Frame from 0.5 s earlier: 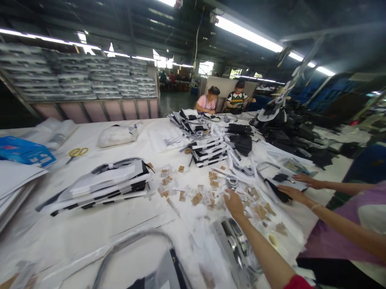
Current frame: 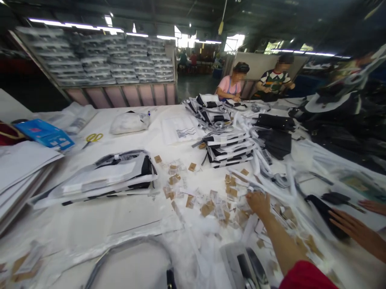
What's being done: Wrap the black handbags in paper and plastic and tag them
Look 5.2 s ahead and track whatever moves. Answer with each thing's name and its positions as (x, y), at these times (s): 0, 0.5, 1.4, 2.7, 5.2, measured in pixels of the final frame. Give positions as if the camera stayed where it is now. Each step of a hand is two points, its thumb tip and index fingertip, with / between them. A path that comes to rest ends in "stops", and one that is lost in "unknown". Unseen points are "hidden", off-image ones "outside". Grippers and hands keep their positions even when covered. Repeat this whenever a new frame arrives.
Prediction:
coiled strap in plastic: (253, 193) (172, 241) outside (111, 281) (113, 278)
right hand: (251, 197)/(248, 198) (173, 248)/(171, 228) (114, 278)/(109, 269) (188, 195)/(187, 190) outside

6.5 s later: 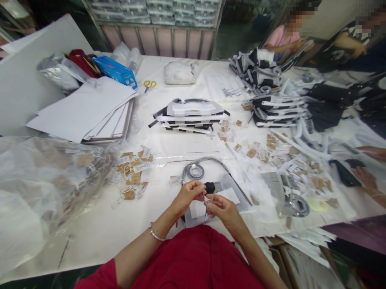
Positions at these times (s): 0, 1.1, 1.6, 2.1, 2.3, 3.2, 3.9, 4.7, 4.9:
small strip of white tape: (204, 201) (206, 183) (195, 173) (195, 173) (196, 173) (190, 167) (193, 166) (196, 165) hidden
left hand: (204, 186)/(203, 190) (190, 170)/(190, 161) (189, 169)/(192, 163) (189, 169)/(193, 163) (189, 170)/(193, 164) (191, 161)/(188, 168) (195, 164)/(192, 167) (195, 160)/(195, 164) (195, 158)/(195, 161)
right hand: (208, 205)/(207, 200) (211, 187)/(213, 189) (198, 177)/(198, 179) (197, 177)/(198, 179) (199, 176)/(200, 177) (197, 169)/(194, 173) (198, 171)/(191, 169) (199, 169)/(197, 171) (198, 169)/(195, 171)

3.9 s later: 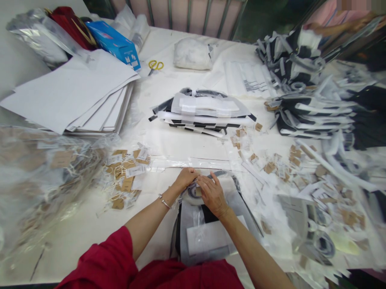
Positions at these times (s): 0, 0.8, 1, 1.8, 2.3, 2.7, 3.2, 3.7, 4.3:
black handbag in translucent wrap with white paper: (213, 227) (213, 227) (213, 227) (213, 227) (213, 227) (213, 227) (214, 224) (212, 227) (214, 239)
coiled strap in plastic: (195, 189) (200, 188) (200, 187) (200, 183) (199, 182) (201, 183) (205, 189) (202, 198) (208, 212)
small strip of white tape: (197, 178) (201, 177) hidden hidden hidden (200, 171) (201, 180) (203, 190) (204, 200)
left hand: (199, 174)/(195, 178) (199, 170)/(200, 174) (200, 166)/(200, 171) (198, 169)/(198, 171) (197, 167)/(196, 171) (198, 168)/(197, 173) (207, 182)/(207, 187) (204, 195)/(201, 190) (204, 209)/(203, 197)
right hand: (203, 188)/(195, 184) (205, 184)/(201, 185) (203, 183)/(199, 185) (202, 178)/(199, 181) (200, 176)/(197, 179) (200, 174)/(201, 172) (205, 189)/(207, 185) (203, 193)/(208, 192) (205, 205)/(211, 203)

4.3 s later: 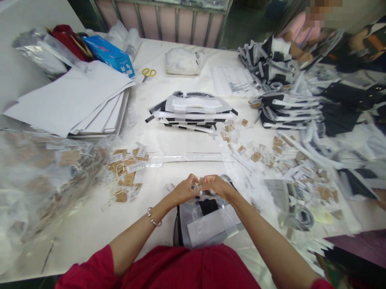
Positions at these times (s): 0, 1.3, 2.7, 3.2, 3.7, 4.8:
coiled strap in plastic: (201, 193) (198, 196) (194, 178) (194, 177) (200, 182) (201, 188)
small strip of white tape: (198, 185) (198, 187) (188, 172) (187, 171) (196, 175) (203, 182)
left hand: (199, 192)/(198, 183) (197, 191)/(197, 188) (195, 176)/(197, 176) (195, 175)/(198, 175) (202, 176)/(197, 178) (205, 182)/(199, 182)
right hand: (199, 188)/(205, 187) (203, 194)/(199, 194) (299, 216)/(296, 218) (316, 231)/(314, 236) unknown

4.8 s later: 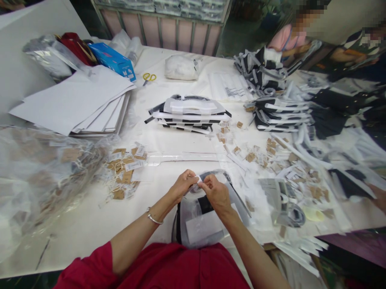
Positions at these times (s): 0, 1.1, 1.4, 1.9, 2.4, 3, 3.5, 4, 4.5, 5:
black handbag in translucent wrap with white paper: (208, 217) (208, 217) (208, 217) (232, 199) (206, 203) (207, 204) (208, 204) (206, 205) (209, 207) (208, 187)
coiled strap in plastic: (197, 185) (191, 172) (191, 172) (191, 172) (191, 172) (191, 172) (191, 172) (191, 172) (190, 171) (180, 158)
small strip of white tape: (198, 180) (189, 165) (189, 165) (189, 165) (189, 165) (189, 165) (189, 165) (189, 165) (188, 164) hidden
left hand: (199, 178)/(195, 179) (181, 167)/(178, 165) unknown
right hand: (200, 181)/(205, 184) (204, 170)/(203, 156) (243, 205)/(248, 200) (227, 203)/(239, 199) (270, 214)/(258, 212) (246, 216)/(245, 214) (245, 211)/(248, 212) (245, 218)/(240, 219) (224, 211)/(212, 211) (224, 191)/(226, 182)

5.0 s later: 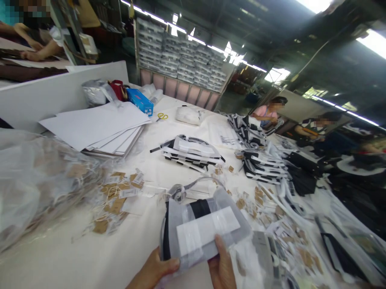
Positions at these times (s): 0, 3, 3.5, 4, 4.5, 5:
black handbag in translucent wrap with white paper: (204, 227) (196, 143) (196, 143) (196, 143) (195, 150) (187, 174)
coiled strap in plastic: (177, 193) hidden hidden hidden (195, 132) hidden
wrapped black handbag with gold buckle: (193, 149) (193, 149) (193, 149) (193, 149) (200, 156) (189, 158)

